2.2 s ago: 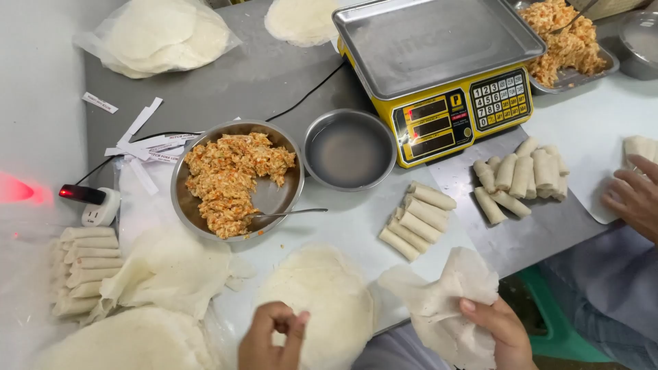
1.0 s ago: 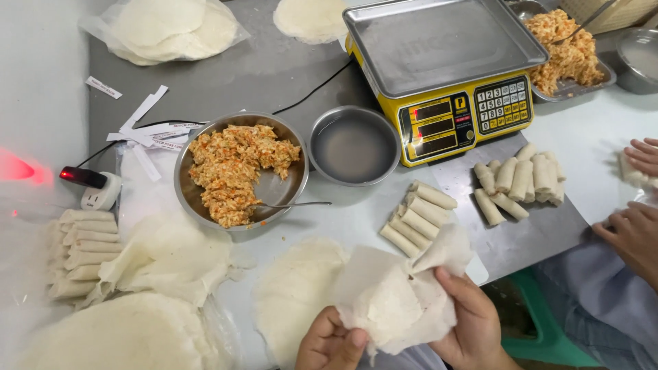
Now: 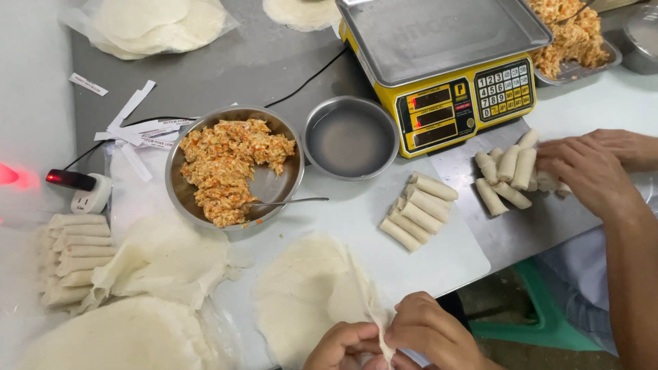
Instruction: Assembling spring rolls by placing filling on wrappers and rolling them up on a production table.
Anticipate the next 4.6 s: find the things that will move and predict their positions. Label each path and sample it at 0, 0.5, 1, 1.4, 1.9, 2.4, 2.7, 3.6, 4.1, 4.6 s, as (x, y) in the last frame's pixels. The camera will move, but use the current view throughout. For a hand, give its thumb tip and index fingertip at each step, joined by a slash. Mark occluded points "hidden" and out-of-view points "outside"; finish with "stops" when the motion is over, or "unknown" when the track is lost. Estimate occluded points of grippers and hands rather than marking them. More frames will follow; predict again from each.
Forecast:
thin translucent spring roll wrapper: (374, 319) (382, 325) (382, 327) (385, 327) (375, 321) (386, 337) (366, 313) (380, 312) (376, 323) (385, 326)
left hand: (381, 362)/(381, 333) (373, 353)/(375, 331) (371, 343)/(373, 336) (395, 343)/(373, 355) (347, 325)/(338, 351) (390, 338)/(379, 333) (367, 335)/(356, 338) (377, 337)/(370, 338) (366, 328)/(346, 350) (356, 336)/(346, 347)
right hand: (390, 347)/(386, 346) (396, 344)/(393, 350) (391, 332)/(399, 339) (389, 344)/(404, 352) (406, 312)/(422, 326) (389, 348)/(374, 326) (396, 313)/(388, 322) (388, 322)/(372, 318) (393, 317)/(376, 319) (405, 318)/(384, 318)

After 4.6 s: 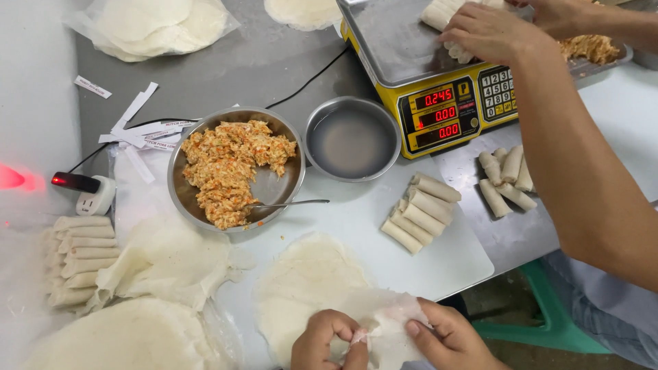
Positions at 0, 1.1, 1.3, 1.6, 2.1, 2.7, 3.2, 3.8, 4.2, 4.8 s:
thin translucent spring roll wrapper: (387, 326) (398, 330) (406, 330) (413, 322) (415, 322) (397, 311) (389, 311) (402, 318) (413, 310) (409, 312)
left hand: (358, 336)/(348, 347) (379, 335)/(373, 342) (367, 327)/(363, 342) (360, 319)/(358, 334) (373, 348)/(388, 346) (394, 340)/(383, 353) (374, 340)/(363, 351) (344, 326)/(334, 331) (267, 297)/(255, 302) (249, 287)/(219, 267)
right hand: (407, 319)/(386, 318) (419, 330)/(395, 329) (436, 327)/(417, 319) (456, 323)/(437, 309) (459, 313)/(443, 297) (435, 335)/(414, 294) (417, 331)/(413, 302) (441, 332)/(437, 303) (450, 324)/(447, 298) (447, 338)/(441, 308)

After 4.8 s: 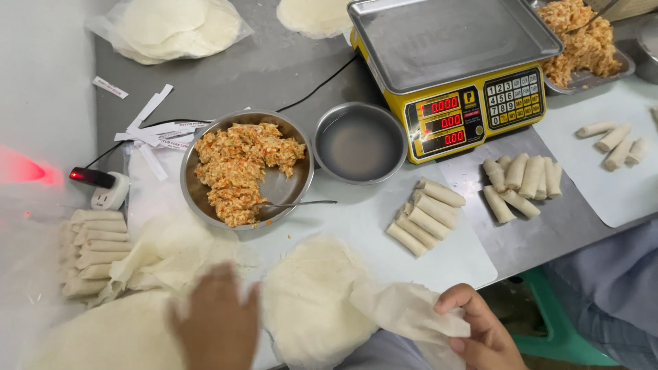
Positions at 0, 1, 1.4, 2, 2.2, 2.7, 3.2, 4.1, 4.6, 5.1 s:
thin translucent spring roll wrapper: (413, 314) (431, 314) (403, 307) (375, 326) (334, 294) (336, 327) (316, 328) (313, 280) stops
round pale spring roll wrapper: (319, 302) hidden hidden (143, 330) stops
right hand: (451, 340)/(445, 312) (478, 331)/(464, 317) (415, 320)/(413, 303) (415, 344)/(402, 314) (344, 264)/(334, 235) (319, 312)/(322, 299) (390, 319)/(385, 314) (357, 172)/(362, 159) (299, 293)/(281, 263) (291, 266)/(275, 244)

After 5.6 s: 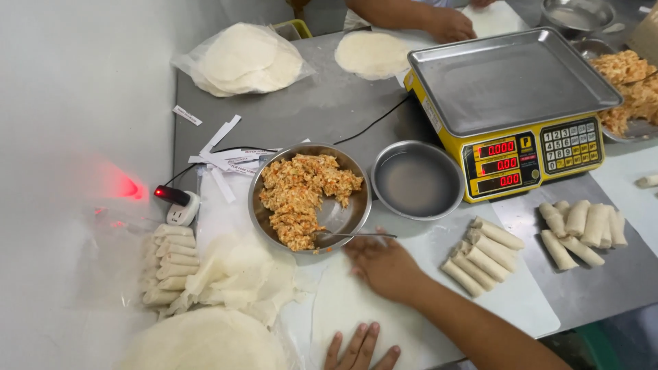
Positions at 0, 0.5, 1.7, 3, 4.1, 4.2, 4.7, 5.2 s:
thin translucent spring roll wrapper: (364, 310) (364, 310) (348, 274) (373, 308) (371, 318) stops
left hand: outside/(397, 345) (390, 363)/(396, 341) (324, 286)/(328, 287) (369, 290)/(348, 308) outside outside outside outside
right hand: (353, 269)/(345, 247) (362, 270)/(350, 250) (390, 330)/(368, 318) (381, 314)/(413, 303) (443, 342)/(416, 327) (441, 349)/(402, 331) (404, 313)/(386, 306) (366, 268)/(360, 260)

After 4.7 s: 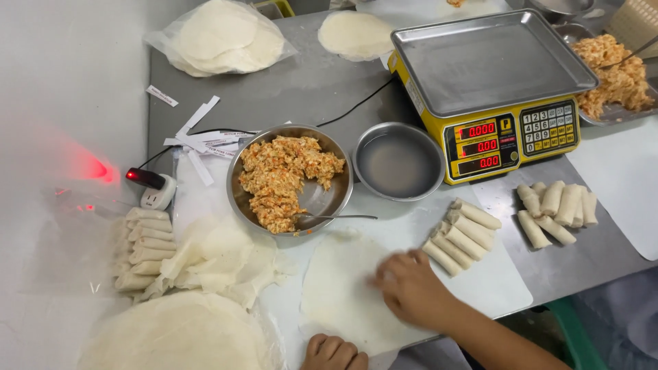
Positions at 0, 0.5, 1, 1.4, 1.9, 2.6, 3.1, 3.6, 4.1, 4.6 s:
right hand: (386, 289)/(369, 282) (349, 247)/(344, 239) (374, 286)/(358, 280) (377, 284)/(356, 274) (377, 285)/(354, 275) (381, 281)/(367, 281) (370, 265)/(367, 271) (361, 231)/(347, 227) (383, 321)/(355, 318) (411, 320)/(392, 315)

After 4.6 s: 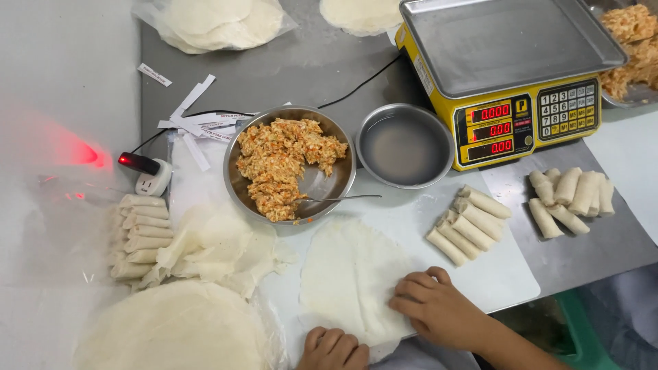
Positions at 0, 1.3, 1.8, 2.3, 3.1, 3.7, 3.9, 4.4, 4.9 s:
metal fork: (336, 199) (320, 156) (322, 155) (344, 194) (386, 267) (316, 273) (338, 300) (398, 307) (404, 307)
small portion of orange filling: hidden hidden hidden (304, 212) (372, 327) (372, 327) (372, 327) (372, 327) (369, 321)
right hand: (412, 310)/(394, 305) (350, 159)/(339, 155) (333, 158)/(333, 161) (348, 186)/(366, 194) (400, 272)/(417, 262) (330, 260)/(328, 257) (343, 286)/(345, 284) (403, 315)/(397, 296) (411, 300)/(433, 300)

